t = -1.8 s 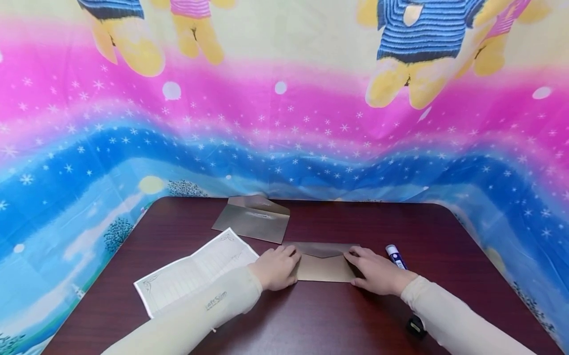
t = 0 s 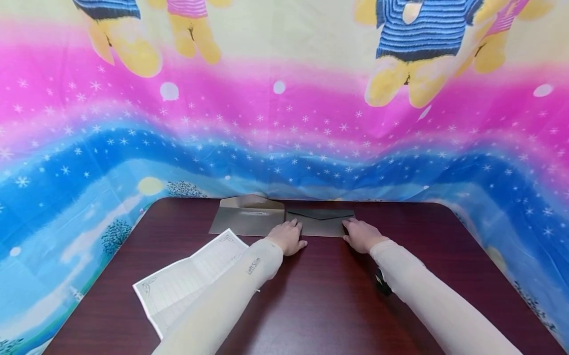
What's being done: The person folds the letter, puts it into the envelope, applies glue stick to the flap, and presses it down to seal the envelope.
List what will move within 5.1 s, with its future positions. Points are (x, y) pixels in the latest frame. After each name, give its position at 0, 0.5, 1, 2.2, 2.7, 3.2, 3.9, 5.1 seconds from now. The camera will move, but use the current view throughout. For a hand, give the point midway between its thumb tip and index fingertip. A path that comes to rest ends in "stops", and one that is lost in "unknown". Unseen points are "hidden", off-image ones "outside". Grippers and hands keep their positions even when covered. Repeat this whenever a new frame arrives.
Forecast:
white letter paper with ornate border: (197, 280) (197, 280) (197, 280) (202, 288) (218, 302) (253, 286) (273, 265) (291, 268)
left hand: (307, 233) (307, 233) (291, 235) (203, 259) (208, 276) (238, 261) (245, 253) (257, 261)
right hand: (346, 231) (346, 229) (333, 233) (265, 300) (277, 297) (302, 257) (307, 256) (322, 256)

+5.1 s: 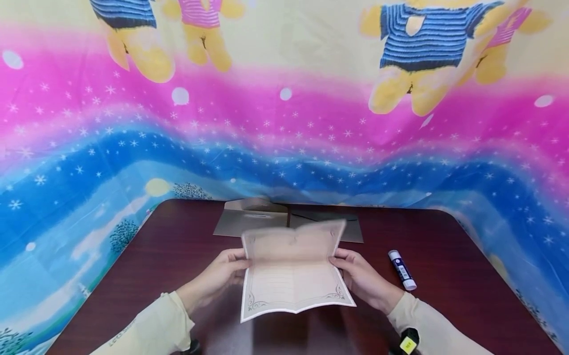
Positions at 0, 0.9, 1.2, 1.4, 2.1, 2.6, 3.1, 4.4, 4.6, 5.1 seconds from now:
white letter paper with ornate border: (294, 268) (302, 300) (308, 308) (313, 313) (306, 259) (311, 263) (314, 285) (316, 294) (316, 300) (326, 281)
left hand: (261, 262) (268, 268) (291, 283) (297, 295) (288, 256) (290, 262) (292, 267) (294, 278) (297, 280) (301, 285)
right hand: (325, 258) (327, 267) (319, 268) (314, 266) (327, 253) (331, 264) (328, 264) (326, 266) (316, 275) (322, 257)

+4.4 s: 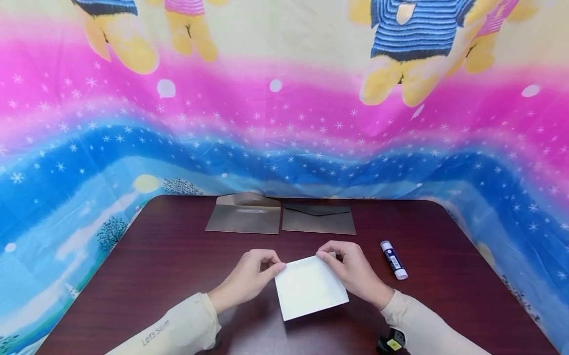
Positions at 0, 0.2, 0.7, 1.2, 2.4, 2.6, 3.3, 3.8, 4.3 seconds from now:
white letter paper with ornate border: (309, 287) (309, 294) (319, 274) (315, 282) (302, 249) (309, 247) (324, 244) (320, 247) (318, 247)
left hand: (287, 272) (290, 275) (294, 279) (293, 273) (289, 261) (282, 257) (241, 231) (216, 220) (218, 222)
right hand: (319, 259) (309, 269) (314, 251) (312, 255) (315, 254) (322, 252) (337, 249) (333, 252) (331, 252)

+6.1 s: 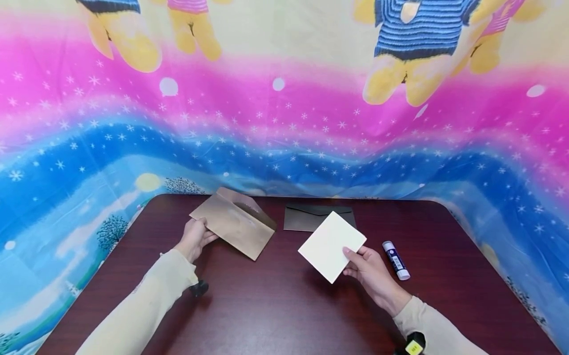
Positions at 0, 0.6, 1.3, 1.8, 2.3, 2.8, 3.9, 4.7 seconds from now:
gold envelope with open flap: (235, 223) (241, 241) (279, 262) (284, 264) (279, 266) (274, 267) (291, 264) (293, 267)
white letter paper with ornate border: (332, 247) (333, 252) (321, 263) (314, 266) (317, 266) (314, 267) (316, 266) (311, 269)
left hand: (208, 220) (228, 225) (270, 245) (276, 246) (259, 243) (254, 244) (278, 247) (270, 248)
right hand: (345, 250) (346, 250) (333, 256) (323, 257) (327, 260) (324, 259) (320, 256) (311, 265)

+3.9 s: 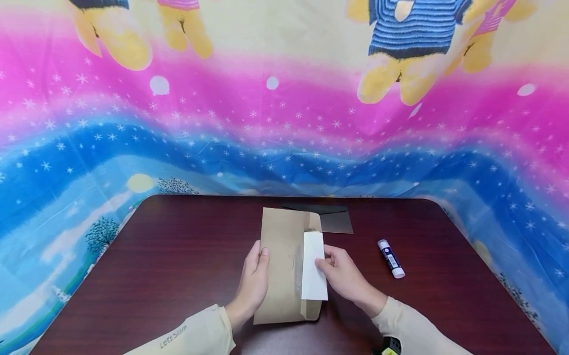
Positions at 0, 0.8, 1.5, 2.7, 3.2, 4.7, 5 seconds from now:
gold envelope with open flap: (285, 265) (287, 268) (291, 270) (275, 245) (279, 245) (294, 276) (293, 279)
left hand: (272, 248) (265, 249) (271, 250) (268, 254) (268, 254) (252, 281) (251, 283)
right hand: (315, 256) (306, 265) (306, 263) (334, 238) (318, 254) (338, 279) (337, 281)

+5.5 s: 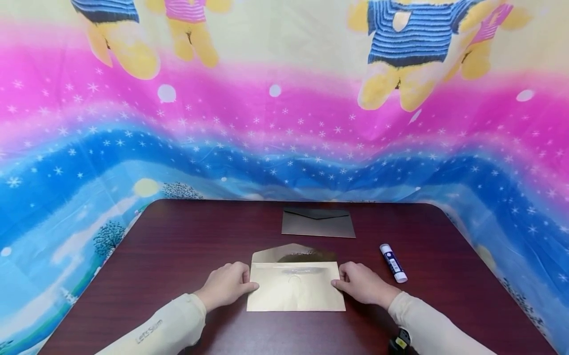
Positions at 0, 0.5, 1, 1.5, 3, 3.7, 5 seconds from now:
blue and white glue stick: (393, 263) (393, 263) (393, 263) hidden (361, 257) (328, 278) (316, 288)
left hand: (254, 288) (256, 287) (257, 287) (258, 273) (292, 277) (312, 271) (309, 292)
right hand: (340, 286) (342, 286) (344, 286) (373, 250) (360, 258) (324, 279) (311, 297)

